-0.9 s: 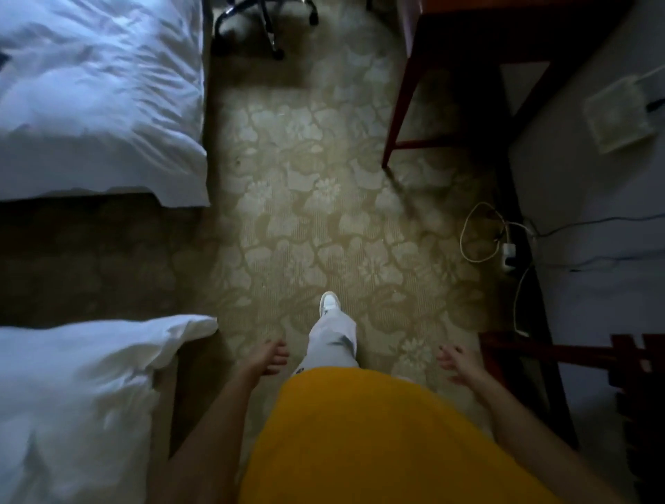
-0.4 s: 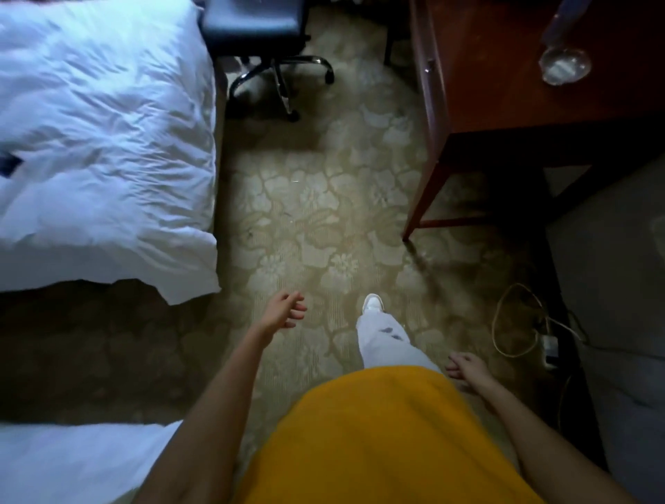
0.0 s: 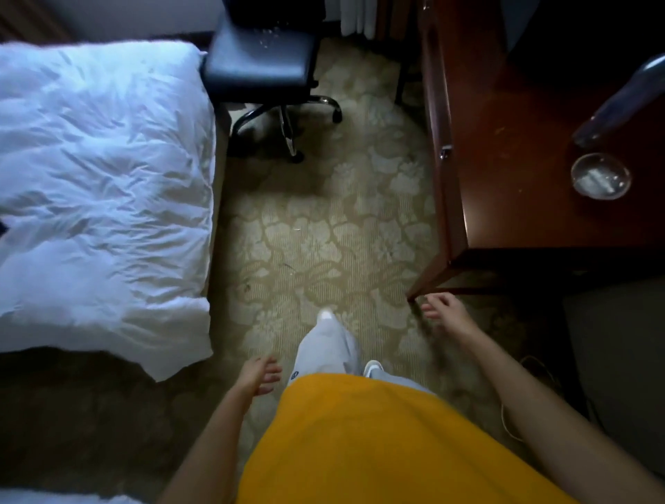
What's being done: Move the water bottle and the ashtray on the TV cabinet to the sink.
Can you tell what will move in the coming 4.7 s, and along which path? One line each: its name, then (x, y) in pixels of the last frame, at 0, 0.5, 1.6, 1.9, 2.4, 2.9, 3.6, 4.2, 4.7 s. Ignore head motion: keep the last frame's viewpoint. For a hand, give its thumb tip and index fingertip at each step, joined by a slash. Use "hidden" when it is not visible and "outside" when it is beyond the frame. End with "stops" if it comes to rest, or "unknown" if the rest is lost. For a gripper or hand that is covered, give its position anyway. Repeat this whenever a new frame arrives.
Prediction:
clear water bottle with blue cap: (620, 104) (620, 104) (617, 125) (616, 120) (634, 125) (616, 298) outside hidden hidden
round glass ashtray: (601, 177) (601, 177) (598, 180) (597, 180) (590, 212) (505, 366) outside hidden hidden
left hand: (272, 361)/(271, 369) (373, 139)/(372, 153) (605, 139)/(613, 128) (598, 137)/(608, 127) (619, 141)/(642, 132) (581, 304)/(620, 307) outside unknown
right hand: (429, 298)/(426, 302) (493, 232)/(490, 234) (606, 210)/(587, 219) (609, 213)/(586, 218) (590, 254)/(576, 252) (475, 403)/(479, 397) outside unknown

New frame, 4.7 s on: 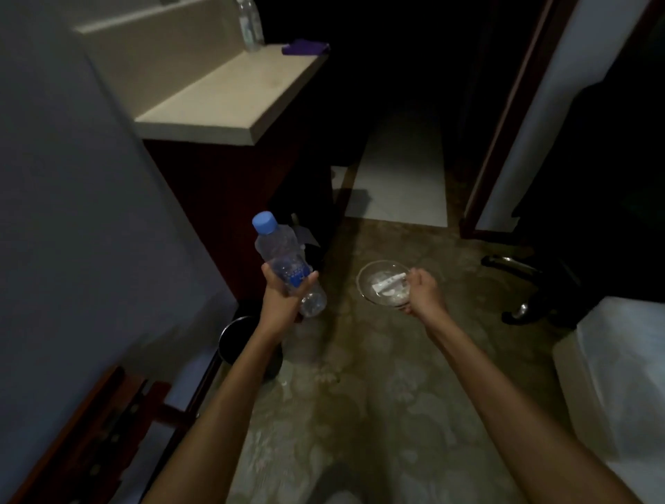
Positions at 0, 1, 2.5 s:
clear water bottle with blue cap: (288, 264) (316, 44) (234, 23)
round glass ashtray: (386, 284) (363, 69) (269, 47)
left hand: (315, 276)/(287, 261) (328, 53)/(315, 51) (239, 27)/(222, 35)
right hand: (413, 271)/(403, 283) (379, 54)/(374, 68) (273, 35)/(275, 44)

